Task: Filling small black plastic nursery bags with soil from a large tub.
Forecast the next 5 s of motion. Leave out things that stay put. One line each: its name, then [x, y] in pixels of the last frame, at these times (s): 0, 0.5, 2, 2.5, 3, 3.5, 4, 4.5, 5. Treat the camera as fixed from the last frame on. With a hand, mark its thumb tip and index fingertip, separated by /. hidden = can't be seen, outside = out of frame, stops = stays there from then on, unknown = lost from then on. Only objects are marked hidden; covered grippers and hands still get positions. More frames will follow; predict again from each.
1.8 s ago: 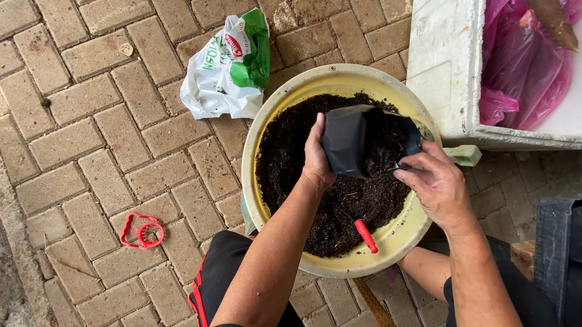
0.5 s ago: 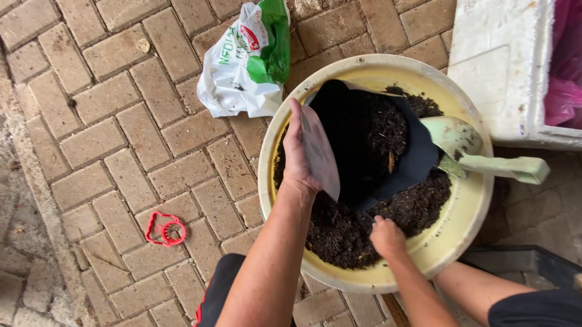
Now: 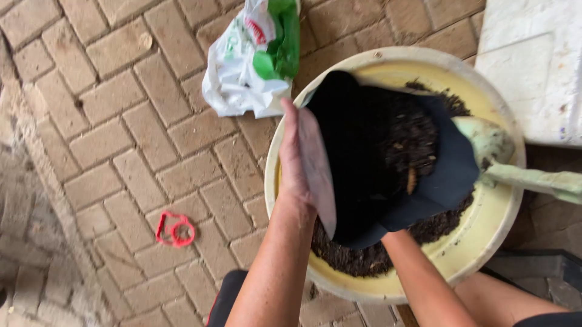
black plastic nursery bag: [382, 159] [332, 137] [370, 148] [368, 159] [353, 161] [341, 158] [372, 184] [392, 200] [402, 200]
red-handled garden trowel: hidden hidden hidden [397, 245] [375, 235] [447, 254] [558, 293] [523, 254] [506, 267]
left hand: [281, 103]/[324, 90] [262, 112]/[300, 107] [274, 116]/[284, 106] [265, 115]/[315, 110] [270, 121]/[314, 121] [274, 122]/[316, 125] [321, 137]/[357, 157] [347, 148]/[390, 174] [347, 151]/[390, 165]
right hand: [369, 172]/[370, 158] [355, 205]/[350, 211] [383, 199]/[397, 195] [367, 203]/[369, 201] [357, 212]/[350, 207] [435, 239]/[431, 227] [559, 267]/[522, 248] [517, 227]/[499, 238] [491, 232]/[483, 249]

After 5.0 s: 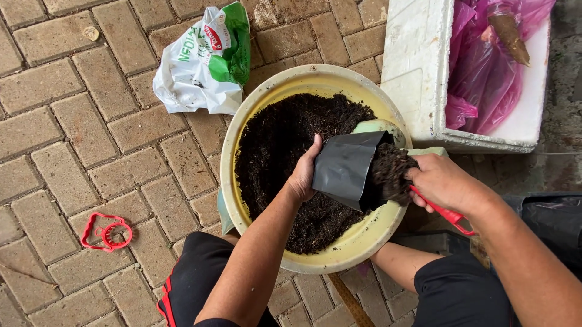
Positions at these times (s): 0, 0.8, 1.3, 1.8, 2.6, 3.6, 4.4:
black plastic nursery bag: [352, 169] [347, 157] [342, 148] [332, 140] [351, 158] [341, 146] [363, 153]
red-handled garden trowel: [414, 188] [460, 204] [383, 217] [342, 224] [412, 172] [332, 227] [353, 245]
left hand: [315, 134]/[342, 149] [305, 128]/[338, 143] [295, 119]/[327, 129] [286, 113]/[315, 130] [309, 124]/[337, 136] [294, 117]/[303, 120] [306, 129]/[336, 132]
right hand: [404, 170]/[402, 183] [458, 199]/[451, 206] [346, 211]/[348, 206] [337, 210]/[342, 214] [408, 166]/[407, 184] [331, 219]/[335, 221] [413, 181]/[404, 197]

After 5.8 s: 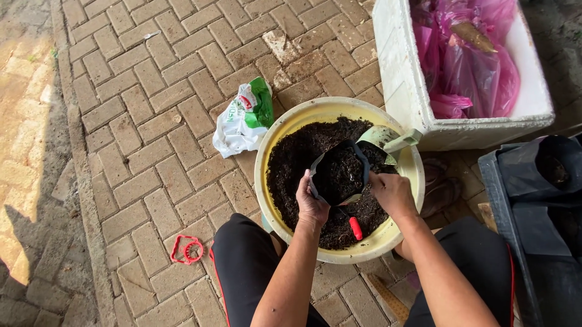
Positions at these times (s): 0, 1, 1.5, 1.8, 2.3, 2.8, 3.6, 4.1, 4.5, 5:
black plastic nursery bag: [340, 174] [349, 182] [372, 179] [393, 187] outside outside outside outside outside outside
left hand: [305, 171]/[322, 168] [308, 173]/[326, 170] [319, 189]/[319, 169] [352, 162]/[335, 162] [483, 163]/[468, 174] [507, 224]/[502, 221] [536, 212]/[532, 207] [542, 275]/[544, 278] [503, 231]/[474, 221] [503, 229]/[453, 222]
right hand: [371, 179]/[373, 188] [378, 179]/[377, 173] [411, 175]/[388, 164] [410, 184]/[393, 172] [559, 215]/[539, 195] [563, 280]/[553, 274] [562, 273]/[560, 285] [576, 256]/[571, 267] [554, 251]/[515, 234] outside

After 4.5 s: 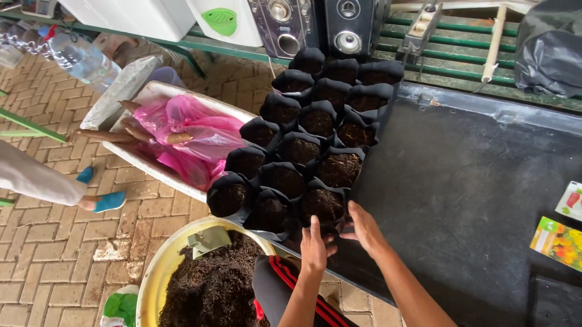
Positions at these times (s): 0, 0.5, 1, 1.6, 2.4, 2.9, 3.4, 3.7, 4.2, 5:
black plastic nursery bag: hidden hidden hidden hidden [556, 307] [571, 294] outside outside [581, 310] [409, 277]
left hand: [314, 220]/[314, 222] [306, 222]/[303, 235] [314, 223]/[308, 231] [311, 219]/[307, 230] [255, 223]/[262, 220] outside/[121, 315] unknown
right hand: [353, 202]/[349, 203] [372, 144]/[371, 152] [375, 133]/[377, 143] [379, 130]/[376, 141] [533, 294]/[542, 272] [564, 284]/[571, 279] outside outside [564, 272]/[556, 261] [540, 285]/[541, 273]

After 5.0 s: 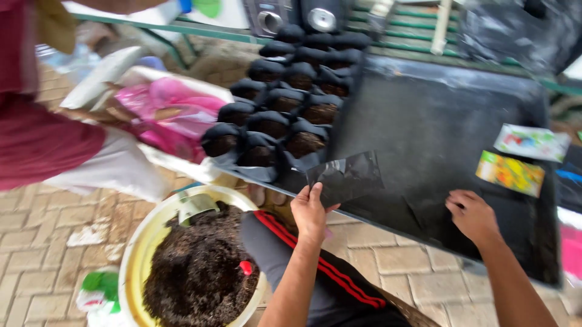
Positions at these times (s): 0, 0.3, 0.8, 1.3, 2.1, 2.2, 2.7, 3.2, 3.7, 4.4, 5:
black plastic nursery bag: [346, 179] [215, 196] [199, 265] [232, 264] [206, 245] [204, 244] [205, 232] [206, 228] [201, 222] [216, 232] [210, 240]
left hand: [319, 184]/[328, 187] [201, 212]/[208, 216] [195, 272]/[191, 262] [219, 266]/[213, 254] [193, 261]/[194, 247] [192, 258]/[189, 244] [195, 249]/[192, 241] [189, 246]/[191, 242] [197, 252]/[192, 230] [209, 249]/[203, 223] [193, 238]/[186, 227]
right hand: [451, 205]/[452, 198] [374, 194]/[368, 191] [204, 263]/[207, 266] [230, 252]/[236, 254] [219, 238]/[226, 236] [219, 235]/[226, 232] [226, 214]/[229, 215] [233, 212]/[231, 210] [208, 230]/[206, 230] [229, 243]/[230, 238] [237, 248]/[236, 248]

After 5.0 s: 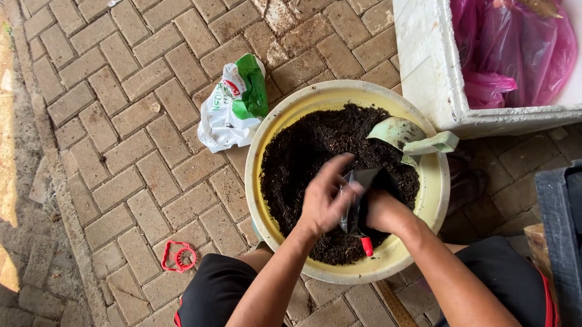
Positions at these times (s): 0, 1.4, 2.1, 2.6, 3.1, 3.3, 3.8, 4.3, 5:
red-handled garden trowel: [366, 243] [366, 243] [366, 243] [360, 230] [300, 232] [316, 216] [305, 196] [294, 176] [295, 211]
black plastic nursery bag: [360, 200] [364, 161] [347, 136] [294, 116] [297, 121] [287, 120] [286, 119] [285, 120] [294, 123]
left hand: [356, 194]/[352, 163] [329, 155]/[333, 162] [311, 145]/[321, 149] [273, 134]/[280, 126] [270, 135]/[275, 127] [264, 134]/[269, 127] [256, 127]/[265, 122] [255, 123]/[262, 117] [258, 122]/[267, 120]
right hand: [363, 213]/[360, 208] [351, 198]/[356, 173] [385, 180]/[386, 178] [366, 235]/[366, 236] [302, 234]/[304, 240] [321, 222]/[322, 228] [318, 164]/[319, 166] [308, 182]/[309, 183] [307, 216]/[301, 210]

